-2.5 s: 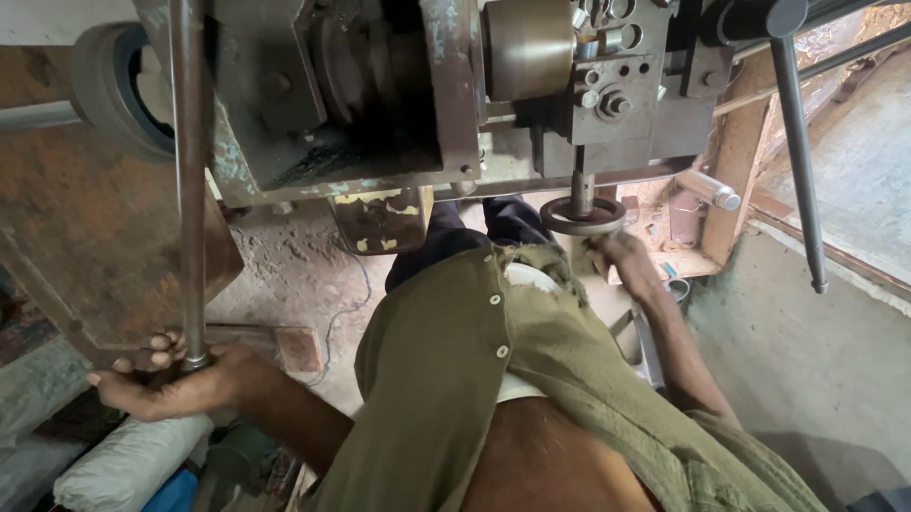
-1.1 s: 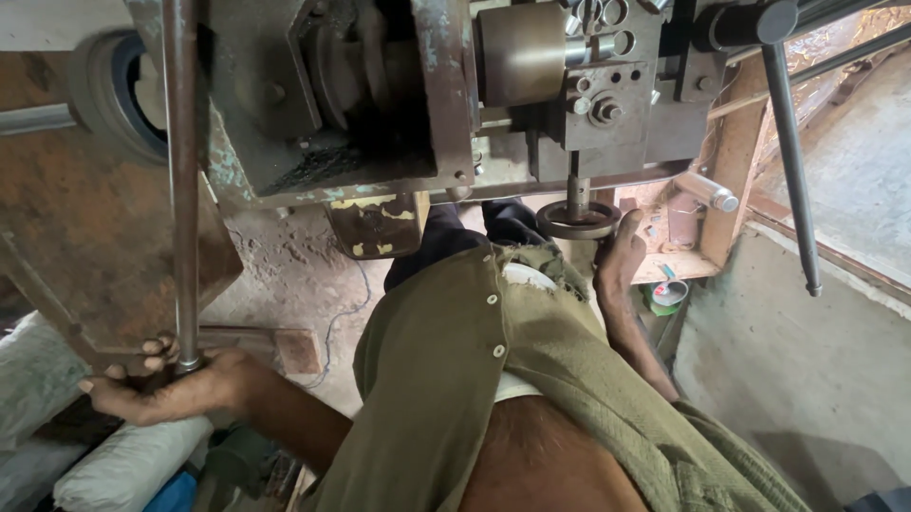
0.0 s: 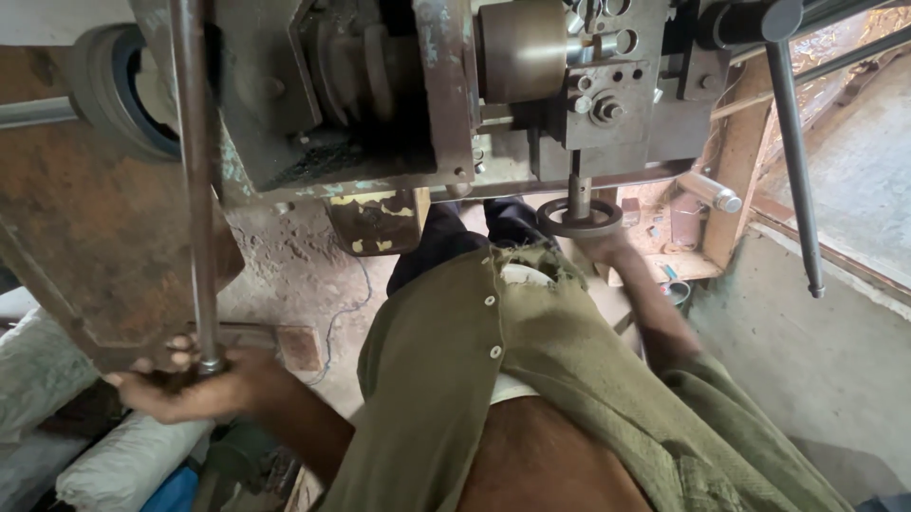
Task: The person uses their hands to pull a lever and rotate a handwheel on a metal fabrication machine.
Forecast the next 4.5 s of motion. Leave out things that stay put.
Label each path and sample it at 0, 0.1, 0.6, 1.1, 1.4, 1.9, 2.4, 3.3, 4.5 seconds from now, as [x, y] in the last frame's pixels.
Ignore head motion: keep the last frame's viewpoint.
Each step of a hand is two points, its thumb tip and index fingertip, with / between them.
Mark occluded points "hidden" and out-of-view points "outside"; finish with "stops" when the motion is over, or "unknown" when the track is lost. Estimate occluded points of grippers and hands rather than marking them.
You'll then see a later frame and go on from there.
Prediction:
long steel lever: [199, 192] [200, 190] [174, 187] [179, 186] [181, 187] [182, 187] [200, 188] [186, 188] [199, 193]
left hand: [193, 340]/[128, 377] [195, 333]/[124, 376] [82, 387]/[116, 367] [83, 386]/[116, 366] [91, 389]/[119, 368] [89, 385]/[122, 365] [167, 348]/[116, 375] [109, 400]/[104, 365] [193, 341]/[133, 380]
right hand: [553, 238]/[546, 221] [574, 224]/[563, 214] [569, 217]/[570, 202] [641, 210]/[595, 214] [647, 208]/[599, 222] [588, 219]/[580, 213] [568, 224]/[550, 214] [642, 213]/[597, 216] [565, 232]/[554, 217]

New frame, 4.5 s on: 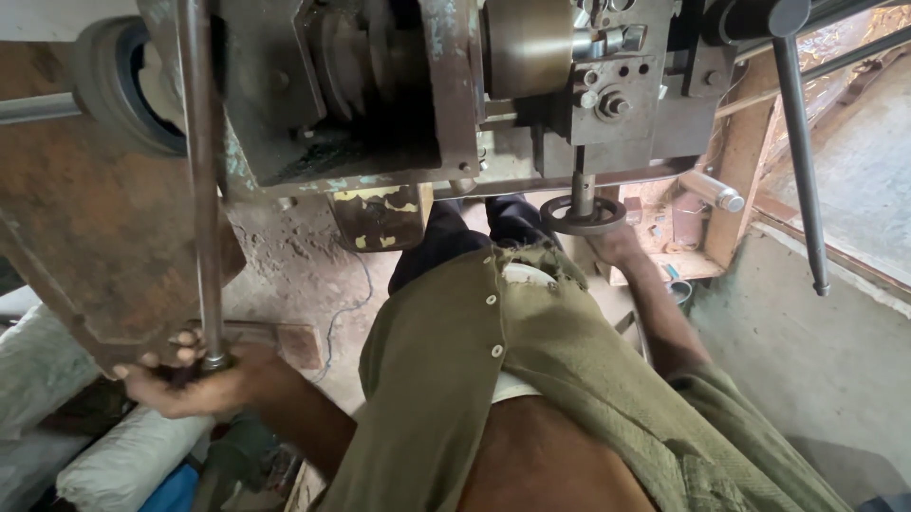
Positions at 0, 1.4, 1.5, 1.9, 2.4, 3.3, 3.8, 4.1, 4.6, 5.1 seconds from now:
long steel lever: [205, 188] [188, 187] [191, 186] [189, 184] [200, 185] [186, 182] [189, 184] [193, 180] [203, 192] [192, 188]
left hand: [199, 336]/[140, 374] [109, 394]/[111, 357] [107, 397]/[118, 356] [167, 383]/[108, 366] [182, 344]/[121, 374] [104, 391]/[125, 354] [106, 394]/[124, 353] [107, 385]/[131, 354] [188, 342]/[137, 382] [97, 392]/[131, 362]
right hand: [570, 230]/[558, 216] [648, 203]/[603, 212] [619, 213]/[587, 229] [606, 224]/[598, 224] [567, 224]/[560, 214] [644, 209]/[598, 215] [628, 208]/[594, 218] [558, 231]/[569, 198] [575, 218]/[556, 209] [598, 220]/[596, 207]

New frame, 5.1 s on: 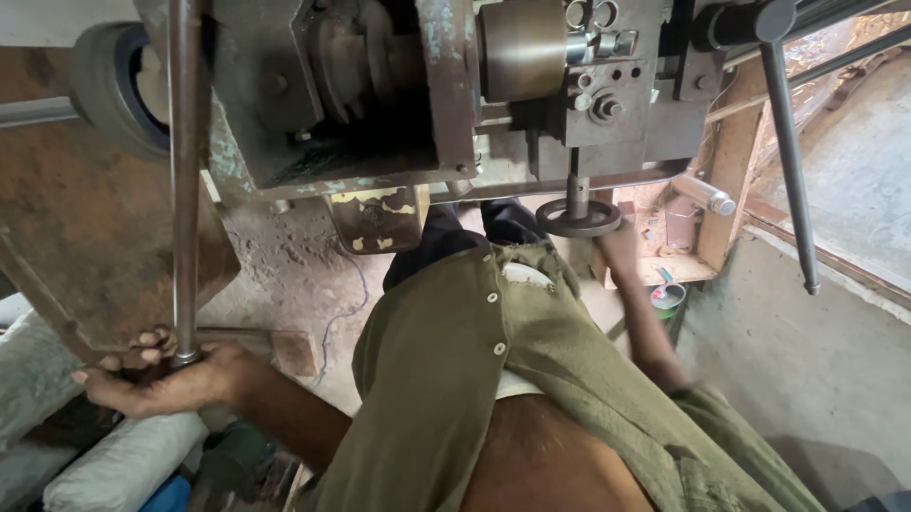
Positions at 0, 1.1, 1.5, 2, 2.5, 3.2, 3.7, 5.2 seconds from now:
long steel lever: [185, 185] [189, 178] [186, 178] [186, 174] [184, 179] [188, 181] [189, 182] [213, 175]
left hand: [85, 391]/[121, 360] [87, 375]/[128, 352] [90, 377]/[122, 353] [79, 370]/[112, 350] [90, 384]/[116, 352] [99, 403]/[100, 354] [94, 386]/[122, 352] [190, 340]/[143, 359]
right hand: [591, 221]/[589, 209] [541, 224]/[550, 214] [577, 247]/[566, 247] [541, 221]/[541, 206] [575, 222]/[560, 222] [626, 212]/[589, 225] [588, 242]/[579, 248] [543, 223]/[540, 215]

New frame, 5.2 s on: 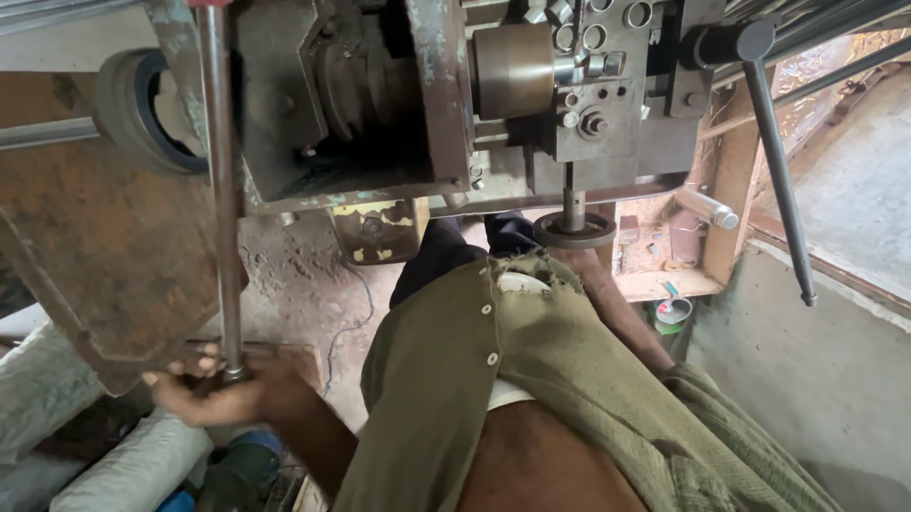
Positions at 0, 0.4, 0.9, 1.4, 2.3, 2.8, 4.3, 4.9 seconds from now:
long steel lever: [225, 199] [198, 196] [209, 194] [201, 192] [201, 188] [222, 193] [226, 200] [229, 201]
left hand: [201, 355]/[158, 373] [101, 391]/[136, 376] [111, 394]/[137, 365] [106, 390]/[131, 366] [109, 380]/[139, 361] [206, 333]/[146, 368] [180, 376]/[167, 364] [193, 374]/[161, 374]
right hand: [544, 237]/[542, 229] [590, 257]/[586, 257] [620, 228]/[584, 235] [646, 220]/[600, 245] [595, 248]/[585, 250] [564, 230]/[562, 224] [557, 230]/[545, 229] [552, 229]/[548, 231]

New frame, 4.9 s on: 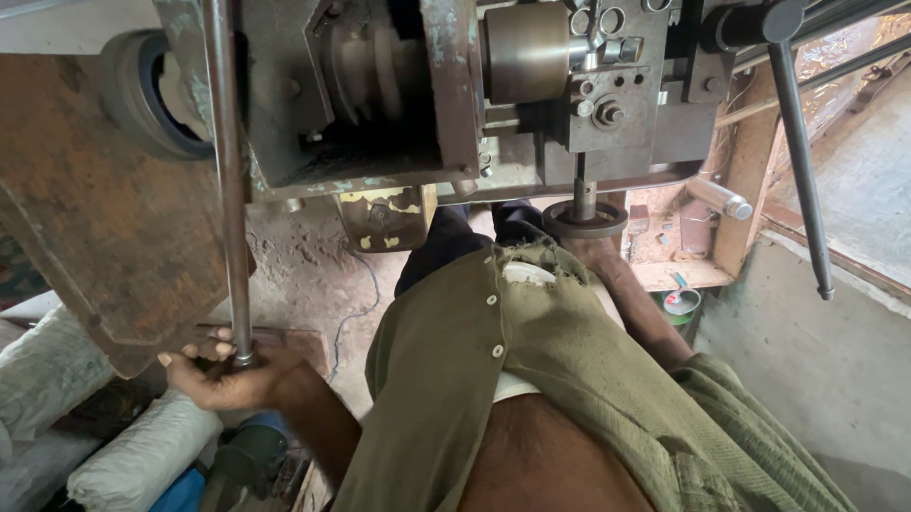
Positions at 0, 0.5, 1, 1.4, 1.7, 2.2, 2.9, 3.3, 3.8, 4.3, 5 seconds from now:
long steel lever: [231, 186] [239, 183] [245, 197] [252, 195] [286, 226] [270, 252] [277, 248] [283, 249] [287, 247] [276, 236] [273, 222]
dark metal handwheel: [585, 219] [571, 215] [560, 211] [558, 203] [569, 213] [553, 203] [564, 195] [566, 200] [567, 202] [561, 204] [561, 206]
left hand: [193, 361]/[160, 360] [238, 331]/[197, 346] [256, 320]/[256, 311] [281, 305]/[263, 290] [314, 286]/[282, 261] [307, 290]/[270, 269] [314, 290]/[282, 268] [321, 291]/[278, 267] [324, 290]/[283, 264] [319, 296]/[283, 274] [252, 345]/[270, 329]
right hand: [555, 223]/[551, 224] [542, 226]/[540, 214] [537, 218]/[514, 203] [542, 224]/[523, 212] [542, 228]/[524, 218] [522, 229]/[504, 218] [559, 215]/[544, 203] [563, 225]/[549, 211] [567, 232]/[554, 218] [590, 247]/[581, 229] [636, 269]/[635, 252]

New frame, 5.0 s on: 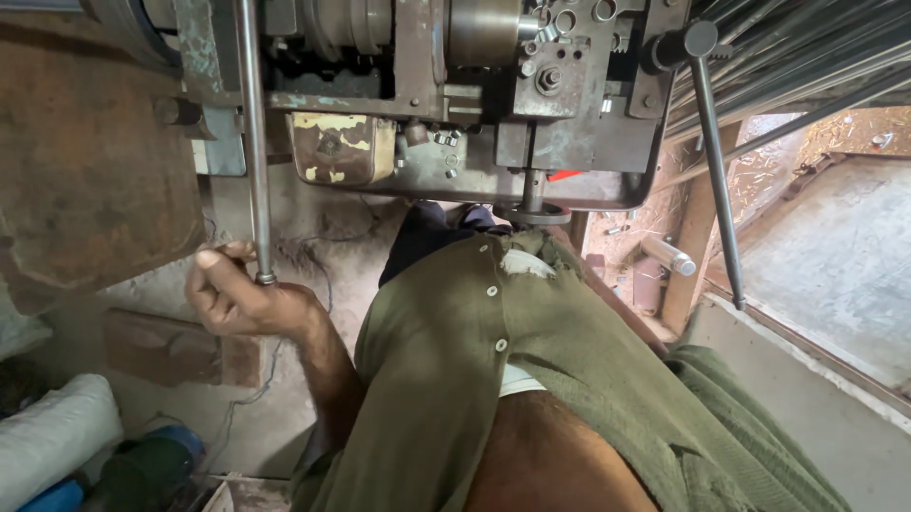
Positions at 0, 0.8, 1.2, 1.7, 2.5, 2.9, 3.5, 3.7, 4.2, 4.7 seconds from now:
long steel lever: [255, 128] [221, 122] [224, 107] [213, 97] [199, 99] [185, 103] [188, 104] stops
dark metal handwheel: [531, 213] [542, 225] [550, 226] [546, 230] [554, 228] stops
left hand: [201, 257]/[223, 250] [95, 290]/[137, 274] [83, 274]/[124, 264] [85, 276]/[97, 263] [25, 294]/[83, 275] [21, 280]/[71, 273] [21, 286]/[65, 265] [23, 287]/[67, 266] [18, 287]/[56, 270] [22, 281]/[63, 274]
right hand: [598, 279]/[597, 263] [522, 232]/[519, 216] [519, 232]/[518, 211] [518, 235]/[517, 224] [505, 224]/[508, 227] [572, 237]/[562, 225] [583, 226]/[555, 236] [564, 253]/[559, 251] [513, 241]/[516, 223] [607, 226]/[570, 230]

